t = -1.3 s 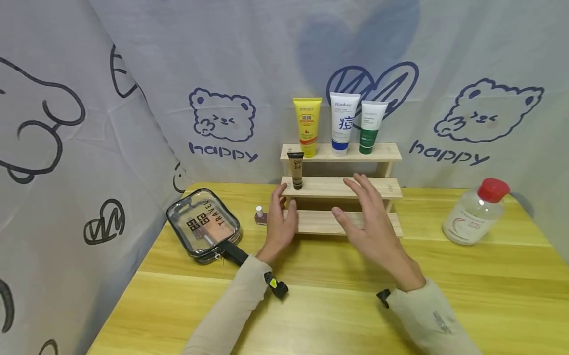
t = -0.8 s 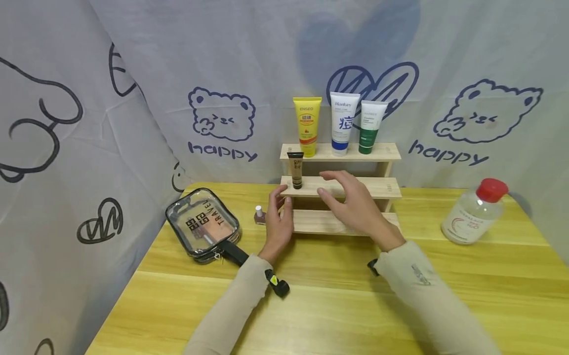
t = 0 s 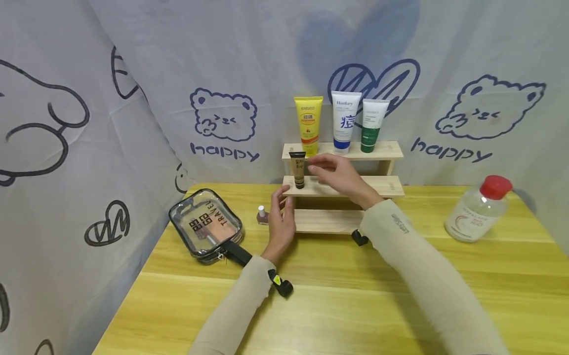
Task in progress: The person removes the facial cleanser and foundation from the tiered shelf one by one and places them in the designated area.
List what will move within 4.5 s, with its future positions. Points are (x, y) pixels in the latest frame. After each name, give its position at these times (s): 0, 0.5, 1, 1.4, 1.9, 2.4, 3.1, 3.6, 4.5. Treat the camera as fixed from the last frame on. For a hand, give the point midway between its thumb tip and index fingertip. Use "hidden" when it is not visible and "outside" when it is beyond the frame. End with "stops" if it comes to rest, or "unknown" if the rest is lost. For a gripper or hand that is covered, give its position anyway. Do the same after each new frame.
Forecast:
small beige foundation tube with black cap: (298, 170) (296, 169) (308, 173) (342, 180) (375, 190) (406, 201) (415, 218) (414, 230) (413, 235)
right hand: (306, 165) (296, 166) (305, 171) (336, 176) (369, 186) (398, 197) (406, 209) (406, 219) (404, 228)

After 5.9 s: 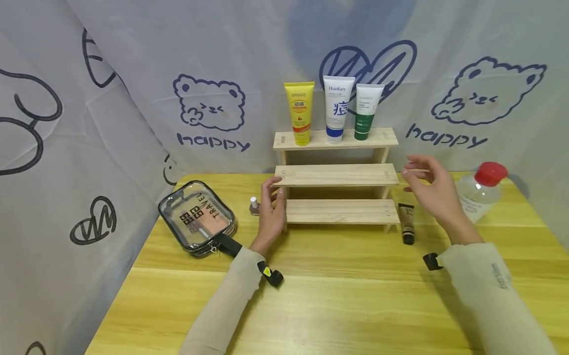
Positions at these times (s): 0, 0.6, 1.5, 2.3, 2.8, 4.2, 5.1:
white and green cleanser tube: (365, 112) (365, 112) (365, 112) (368, 113) (377, 113) (402, 169) (403, 224)
right hand: (398, 164) (386, 129) (365, 113) (362, 112) (371, 109) (394, 162) (391, 211)

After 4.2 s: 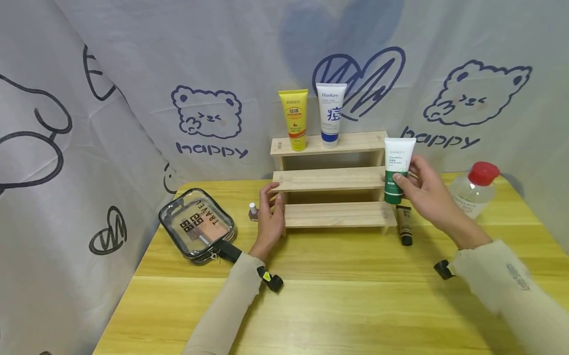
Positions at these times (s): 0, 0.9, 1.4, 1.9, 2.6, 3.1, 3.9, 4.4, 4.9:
white and green cleanser tube: (397, 171) (399, 225) (399, 248) (397, 265) (391, 277) stops
right hand: (389, 164) (389, 213) (388, 235) (385, 248) (388, 258) (393, 259) (385, 228) (366, 198) (340, 171)

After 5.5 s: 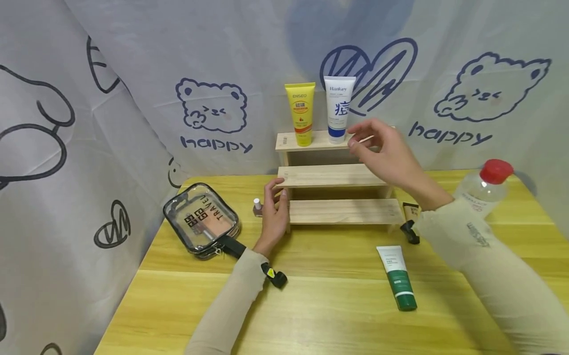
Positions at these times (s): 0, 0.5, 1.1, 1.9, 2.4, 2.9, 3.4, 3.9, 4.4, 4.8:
white and blue cleanser tube: (338, 108) (338, 108) (338, 108) (337, 110) (340, 109) (356, 111) (374, 133) (391, 154) (403, 182) (411, 206)
right hand: (344, 140) (345, 123) (340, 114) (332, 115) (334, 114) (346, 116) (363, 137) (378, 154) (390, 181) (398, 204)

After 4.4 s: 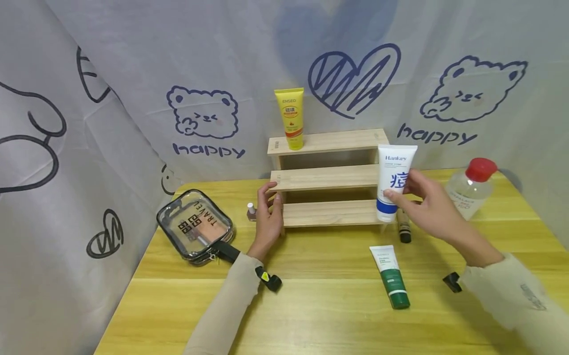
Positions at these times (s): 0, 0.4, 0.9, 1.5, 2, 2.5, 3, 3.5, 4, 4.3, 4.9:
white and blue cleanser tube: (392, 182) (401, 205) (410, 234) (421, 263) (424, 277) (424, 283) (419, 282) (414, 283) stops
right hand: (379, 182) (389, 204) (402, 227) (411, 250) (412, 263) (414, 267) (410, 261) stops

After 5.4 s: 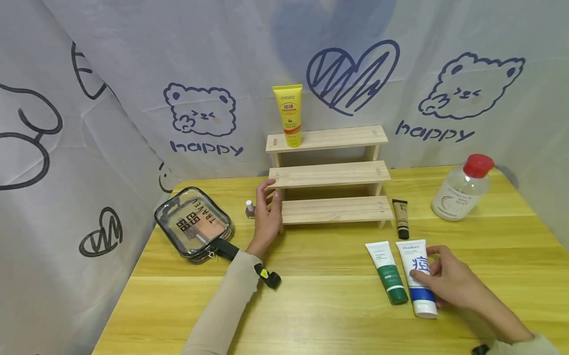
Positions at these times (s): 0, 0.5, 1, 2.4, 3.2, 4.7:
yellow cleanser tube: (290, 115) (290, 115) (290, 115) (290, 115) (291, 115) (302, 105)
right hand: (410, 254) (412, 253) (376, 279) (342, 176) (294, 121) (294, 112)

